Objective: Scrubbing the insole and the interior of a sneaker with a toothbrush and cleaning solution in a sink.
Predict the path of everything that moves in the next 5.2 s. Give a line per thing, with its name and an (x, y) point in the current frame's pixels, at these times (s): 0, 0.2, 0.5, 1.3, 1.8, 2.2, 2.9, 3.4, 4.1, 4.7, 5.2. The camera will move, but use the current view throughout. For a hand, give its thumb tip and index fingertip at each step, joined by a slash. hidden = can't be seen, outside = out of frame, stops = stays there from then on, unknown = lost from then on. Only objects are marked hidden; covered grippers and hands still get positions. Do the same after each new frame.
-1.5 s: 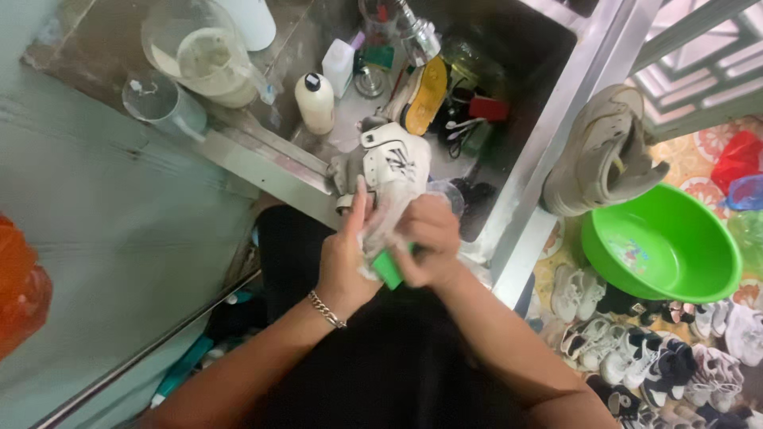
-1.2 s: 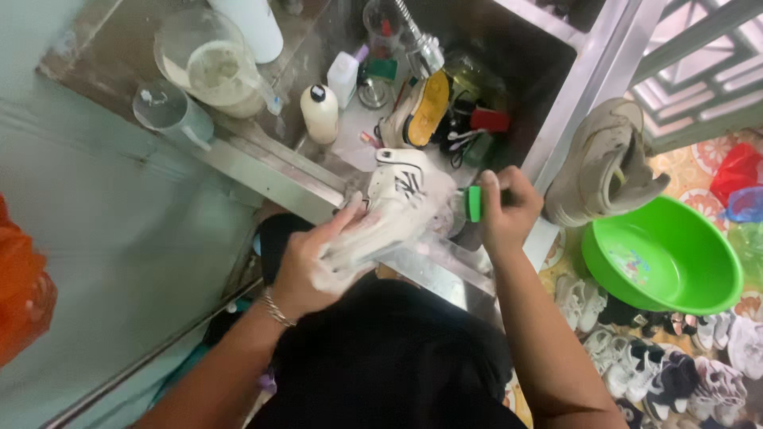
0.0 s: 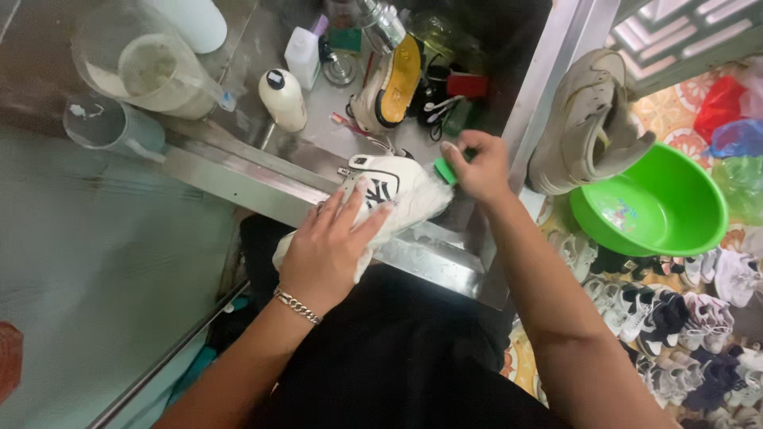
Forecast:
white sneaker with black trim and NY logo: (370, 209) (363, 207) (366, 207) (380, 208) (395, 207) (409, 209) (402, 192) (389, 196) (393, 182) (384, 190) (384, 197)
green scrub brush: (446, 170) (416, 218) (416, 217) (447, 174) (459, 192) (522, 215) (469, 208) (474, 201) (469, 205) (479, 172) (475, 182)
left hand: (366, 248)/(387, 209) (367, 252)/(388, 213) (366, 252)/(387, 212) (367, 249)/(388, 210) (407, 191)/(391, 159) (440, 212)/(414, 187) (453, 212)/(444, 207) (444, 233)/(442, 217) (430, 219)/(416, 203) (419, 232)/(415, 218) (416, 239)/(412, 225)
right hand: (445, 148)/(459, 156) (418, 186)/(432, 191) (409, 191)/(426, 205) (450, 157)/(460, 168) (475, 168)/(487, 186) (551, 185)/(544, 212) (499, 161)/(500, 192) (496, 157)/(501, 185) (498, 163)/(495, 192) (501, 140)/(502, 166) (495, 148)/(494, 176)

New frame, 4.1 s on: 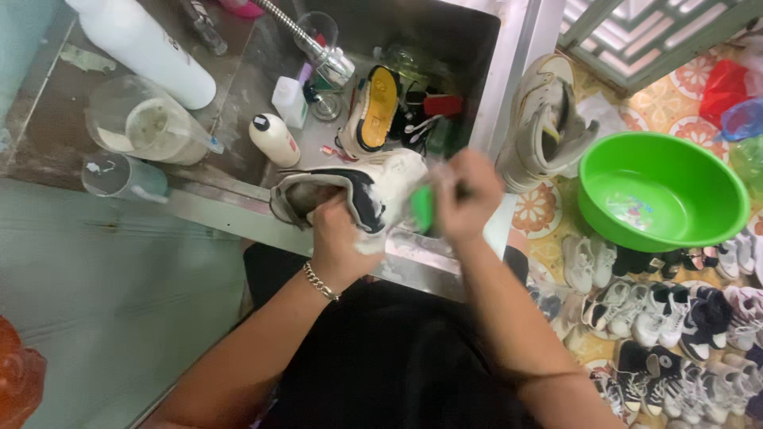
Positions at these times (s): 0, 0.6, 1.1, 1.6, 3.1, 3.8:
white sneaker with black trim and NY logo: (352, 194) (347, 203) (351, 210) (342, 208) (364, 196) (362, 203)
green scrub brush: (423, 207) (432, 177) (431, 187) (421, 204) (410, 247) (412, 256)
left hand: (390, 225)/(376, 211) (385, 238)/(378, 226) (385, 246)/(379, 232) (394, 245)/(385, 238) (395, 267)/(383, 270) (390, 276)/(380, 280)
right hand: (440, 165)/(446, 192) (446, 146)/(453, 170) (442, 153)/(449, 179) (423, 170)/(438, 188) (408, 221)/(422, 232) (417, 225)/(424, 236)

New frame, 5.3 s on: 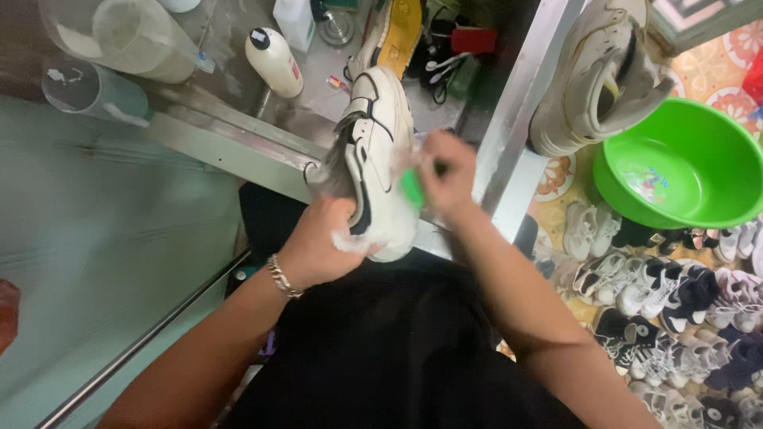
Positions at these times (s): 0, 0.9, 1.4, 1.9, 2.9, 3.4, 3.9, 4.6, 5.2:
white sneaker with black trim and NY logo: (373, 164) (354, 209) (339, 210) (343, 208) (329, 205) (337, 197) (333, 196) (336, 196) (328, 194)
green scrub brush: (412, 186) (411, 154) (385, 199) (372, 234) (386, 193) (414, 122) (405, 141) (414, 112) (409, 110)
left hand: (385, 245)/(345, 245) (339, 226)/(299, 234) (332, 216)/(292, 226) (341, 213)/(292, 225) (321, 212)/(284, 217) (316, 205)/(282, 209) (309, 200)/(273, 202) (321, 202)/(288, 205) (307, 205)/(272, 208)
right hand: (418, 156)/(422, 170) (406, 118)/(423, 135) (381, 179)/(388, 180) (351, 207)/(368, 215) (370, 175)/(385, 176) (412, 92)/(425, 107) (402, 105)/(415, 129) (407, 81)/(424, 104) (411, 77)/(421, 98)

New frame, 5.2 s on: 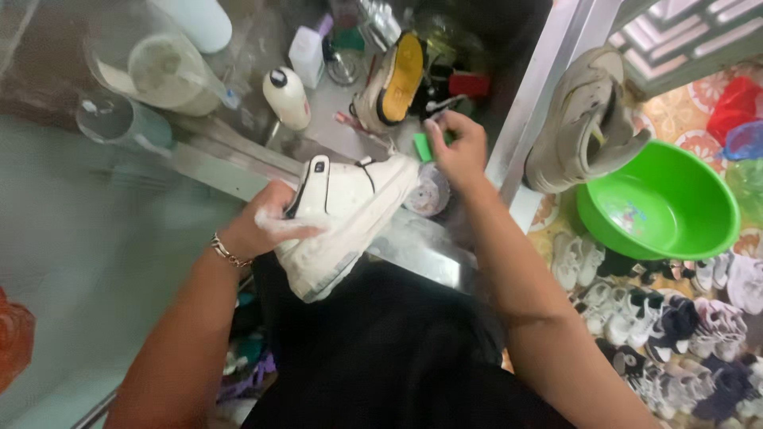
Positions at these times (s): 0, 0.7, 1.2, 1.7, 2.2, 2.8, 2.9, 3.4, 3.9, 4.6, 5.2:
white sneaker with black trim and NY logo: (346, 222) (342, 210) (364, 226) (373, 206) (408, 191) (396, 178) (393, 181) (384, 182) (355, 196) (357, 182) (325, 204)
green scrub brush: (423, 147) (467, 168) (474, 211) (463, 257) (459, 253) (400, 257) (420, 237) (389, 272) (434, 162) (441, 119) (441, 119)
left hand: (325, 232)/(292, 234) (411, 228)/(409, 181) (447, 243)/(448, 216) (464, 240)/(463, 207) (474, 231)/(467, 199) (420, 228)/(419, 204) (420, 230)/(415, 203) (409, 239)/(400, 219) (357, 250)/(333, 221) (429, 295)/(414, 225) (341, 239)/(300, 224)
right hand: (426, 118)/(434, 137) (476, 140)/(466, 172) (497, 175)/(503, 206) (483, 215)/(489, 235) (491, 211)/(492, 237) (418, 215)/(426, 247) (442, 198)/(444, 224) (393, 233)/(405, 254) (454, 137)/(458, 159) (425, 177)/(392, 176) (376, 138)/(374, 142)

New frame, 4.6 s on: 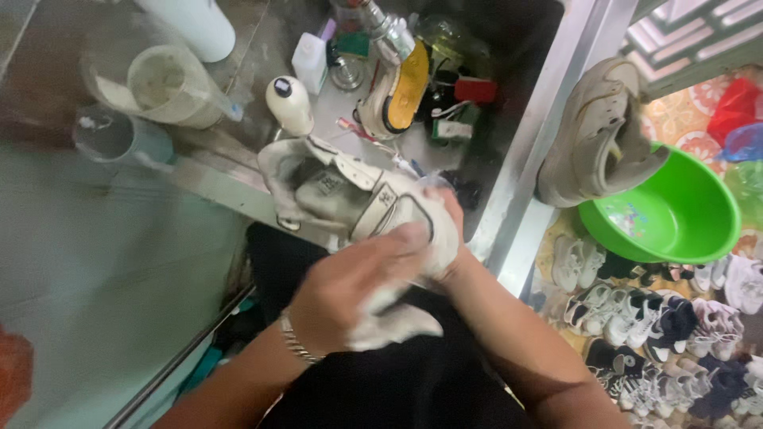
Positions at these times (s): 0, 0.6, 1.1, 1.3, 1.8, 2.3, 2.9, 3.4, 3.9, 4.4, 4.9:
white sneaker with black trim and NY logo: (361, 203) (326, 221) (319, 219) (315, 214) (306, 203) (287, 201) (278, 202) (284, 207) (280, 208) (279, 202) (285, 197)
blue toothbrush: hidden hidden (413, 164) (407, 149) (456, 109) (449, 117) (427, 133) stops
red and white toothbrush: (361, 135) (361, 135) (361, 135) (361, 135) (361, 135) (361, 135) (361, 135) (355, 131) (374, 116) (382, 171) (382, 171)
white toothbrush: (451, 108) (451, 108) (451, 108) (451, 108) (451, 108) (451, 108) (451, 108) (451, 108) (451, 108) (447, 120) (457, 85)
left hand: (442, 327)/(426, 256) (343, 258)/(300, 242) (328, 241)/(296, 225) (333, 232)/(301, 207) (324, 225)/(304, 205) (312, 209)/(288, 195) (284, 237)/(285, 219) (284, 229)/(285, 217) (279, 232)/(283, 221) (277, 213)/(275, 196) (293, 200)/(287, 192)
right hand: (429, 193)/(394, 191) (376, 150)/(373, 154) (407, 187)/(404, 176) (407, 162)/(412, 149) (481, 100)/(478, 94) (457, 104)/(463, 97) (378, 161)/(391, 151) (367, 167)/(375, 171) (392, 144)/(378, 133) (442, 125)/(448, 113) (454, 77)/(450, 73)

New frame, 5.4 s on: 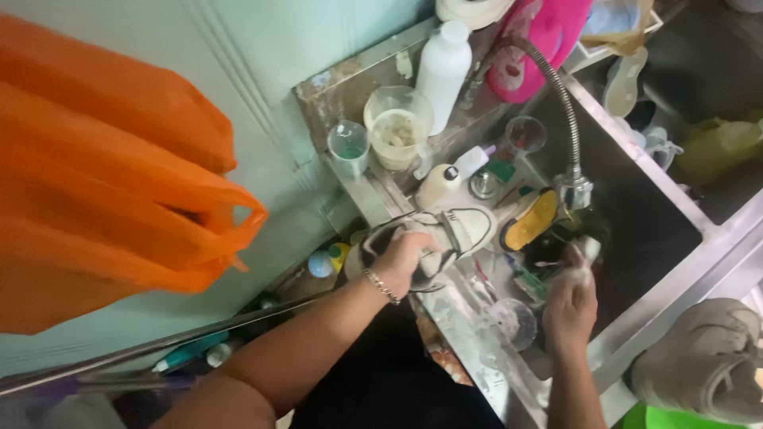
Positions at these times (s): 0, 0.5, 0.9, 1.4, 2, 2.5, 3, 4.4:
white sneaker with black trim and NY logo: (429, 244) (408, 241) (409, 250) (408, 253) (430, 273) (466, 297) (454, 297) (479, 281)
white toothbrush: (584, 268) (392, 143) (350, 130) (431, 181) (538, 249) (534, 315) (546, 338) (466, 336)
left hand: (451, 248)/(442, 241) (459, 245)/(455, 243) (460, 252)/(459, 244) (461, 242)/(456, 238) (436, 289)/(441, 280) (473, 299)/(478, 289) (458, 297)/(459, 293) (441, 295)/(485, 264)
right hand: (572, 270)/(576, 251) (417, 171)/(426, 153) (362, 142)/(363, 142) (364, 140)/(369, 149) (548, 282)/(544, 262) (542, 344)/(546, 340) (549, 348)/(549, 345) (469, 359)/(473, 357)

